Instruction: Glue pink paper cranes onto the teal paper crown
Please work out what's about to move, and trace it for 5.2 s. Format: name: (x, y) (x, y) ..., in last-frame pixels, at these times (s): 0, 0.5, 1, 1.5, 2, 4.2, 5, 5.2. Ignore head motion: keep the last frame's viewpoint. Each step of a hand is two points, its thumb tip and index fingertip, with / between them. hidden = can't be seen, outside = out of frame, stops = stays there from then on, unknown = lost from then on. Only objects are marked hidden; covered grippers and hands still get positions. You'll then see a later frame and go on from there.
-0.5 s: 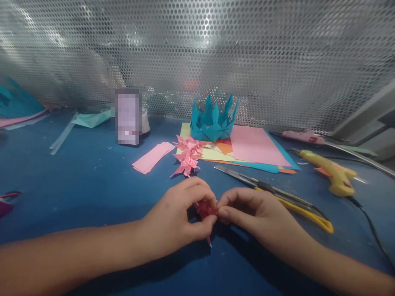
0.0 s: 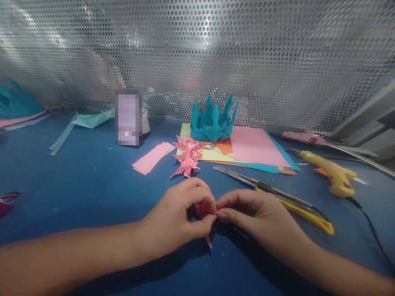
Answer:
pink paper crane: (206, 213) (208, 216) (208, 216) (211, 228) (209, 227) (213, 212) (215, 237) (224, 266)
yellow hot glue gun: (330, 172) (330, 172) (330, 172) (330, 172) (330, 172) (350, 150) (280, 195) (285, 211)
left hand: (210, 216)/(212, 218) (213, 221)/(213, 216) (212, 220)/(211, 223) (214, 219)/(213, 220) (210, 215)/(213, 218) (200, 213)/(217, 196) (200, 215)/(213, 207) (212, 247)/(213, 229)
right hand: (217, 213)/(215, 212) (219, 208)/(221, 223) (216, 210)/(223, 225) (237, 223)/(219, 220) (223, 214)/(220, 220) (354, 161)/(336, 159) (263, 219)/(253, 203) (261, 262)/(257, 224)

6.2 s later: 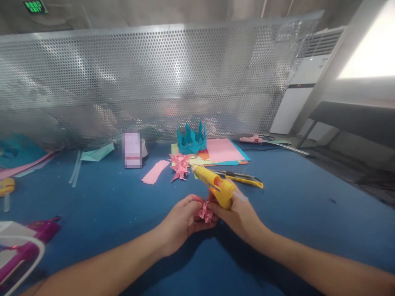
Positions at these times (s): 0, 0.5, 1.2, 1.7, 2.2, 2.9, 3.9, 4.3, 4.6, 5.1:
pink paper crane: (206, 212) (202, 208) (203, 207) (196, 196) (195, 196) (196, 198) stops
yellow hot glue gun: (215, 183) (214, 186) (213, 186) (227, 172) (230, 180) (233, 193) (236, 190) (234, 193) (235, 192) (236, 189)
left hand: (204, 204)/(202, 206) (202, 198)/(201, 204) (202, 197)/(203, 203) (195, 189)/(194, 192) (193, 189)/(193, 189) (193, 190)/(194, 190) (195, 191)/(196, 193) stops
right hand: (210, 204)/(214, 198) (209, 205)/(213, 199) (208, 203)/(215, 197) (222, 190)/(221, 196) unknown

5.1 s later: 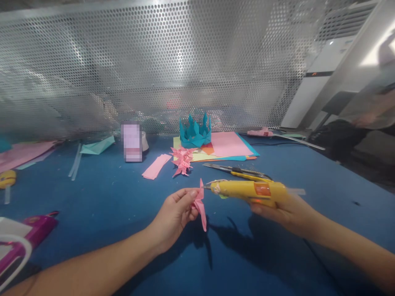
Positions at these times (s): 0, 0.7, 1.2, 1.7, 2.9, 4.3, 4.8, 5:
pink paper crane: (199, 201) (200, 199) (200, 198) (204, 203) (202, 211) (202, 209) (207, 212) (208, 212)
yellow hot glue gun: (249, 191) (244, 160) (215, 179) (210, 182) stops
left hand: (199, 190)/(202, 192) (197, 190)/(197, 189) (197, 190)/(196, 189) (198, 192)/(201, 191) (204, 198)/(202, 202) (202, 197)/(200, 198) (206, 201)/(204, 202) (205, 201)/(204, 202)
right hand: (247, 204)/(244, 207) (240, 173)/(230, 174) (222, 187)/(217, 175) (217, 220)/(215, 211) (212, 206)/(222, 210) (217, 206)/(212, 209) (218, 206)/(219, 209) (218, 205)/(219, 208)

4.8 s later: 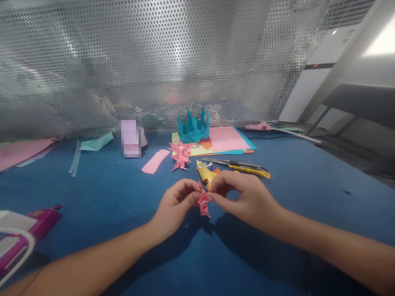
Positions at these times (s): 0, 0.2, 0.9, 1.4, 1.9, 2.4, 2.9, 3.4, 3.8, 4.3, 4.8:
pink paper crane: (203, 201) (203, 201) (205, 202) (205, 203) (206, 205) (205, 207) (203, 211) (203, 212) (203, 211) (200, 206) (198, 206)
left hand: (201, 191)/(200, 192) (201, 191)/(200, 193) (202, 193)/(203, 195) (202, 195)/(203, 196) (203, 196)/(203, 196) (202, 199)/(201, 201) (199, 197)/(195, 196) (196, 201)/(196, 201) (197, 197)/(199, 202) (204, 206)/(202, 203) (199, 202)/(200, 204)
right hand: (213, 195)/(214, 198) (213, 195)/(214, 197) (213, 194)/(212, 197) (214, 191)/(211, 198) (211, 191)/(210, 200) (211, 192)/(200, 189) (209, 196)/(199, 194) (209, 198)/(202, 198) (209, 196)/(203, 201) (208, 196)/(203, 199) (208, 194)/(200, 196)

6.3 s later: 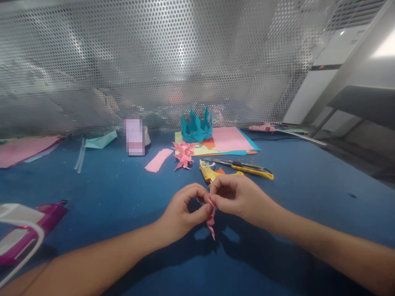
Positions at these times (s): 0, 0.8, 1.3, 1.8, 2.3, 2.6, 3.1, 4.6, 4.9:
pink paper crane: (210, 212) (205, 207) (203, 207) (207, 198) (206, 191) (202, 195) (209, 203) (202, 209) (201, 207)
left hand: (212, 204)/(208, 207) (205, 203)/(202, 207) (200, 199)/(196, 205) (206, 188)/(203, 194) (203, 186)/(204, 190) (201, 193)/(196, 190) (211, 205)/(202, 189) (208, 209)/(201, 193) (209, 212)/(201, 192)
right hand: (209, 201)/(213, 201) (208, 205)/(208, 200) (206, 200)/(206, 187) (218, 190)/(219, 194) (216, 202)/(212, 195) (211, 203)/(209, 197) (217, 195)/(213, 198) (209, 207)/(210, 209) (209, 206)/(211, 205)

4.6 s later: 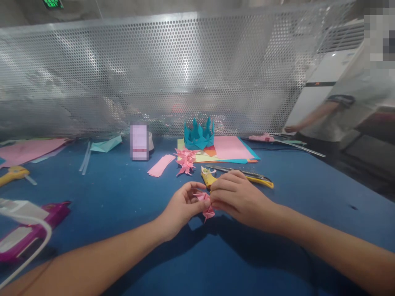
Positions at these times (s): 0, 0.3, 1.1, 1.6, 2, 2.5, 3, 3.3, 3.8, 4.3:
pink paper crane: (206, 204) (205, 202) (213, 200) (218, 155) (213, 163) stops
pink paper crane: (186, 167) (186, 167) (186, 167) (186, 167) (186, 167) (184, 169) (188, 181) (185, 188) stops
left hand: (212, 201)/(205, 189) (212, 203)/(205, 188) (190, 183)/(192, 184) (181, 183)/(185, 177) (178, 186)/(184, 178) (181, 188)/(182, 181) (186, 188)/(183, 189) (147, 154)/(146, 150) (141, 156)/(139, 154) (178, 179)/(178, 175)
right hand: (212, 199)/(213, 203) (212, 199)/(214, 200) (223, 186)/(215, 188) (220, 147)/(219, 153) (218, 145)/(213, 150) (222, 159)/(222, 164) (213, 187)/(209, 177) (214, 191)/(208, 179) (215, 187)/(210, 178) (213, 188)/(213, 186)

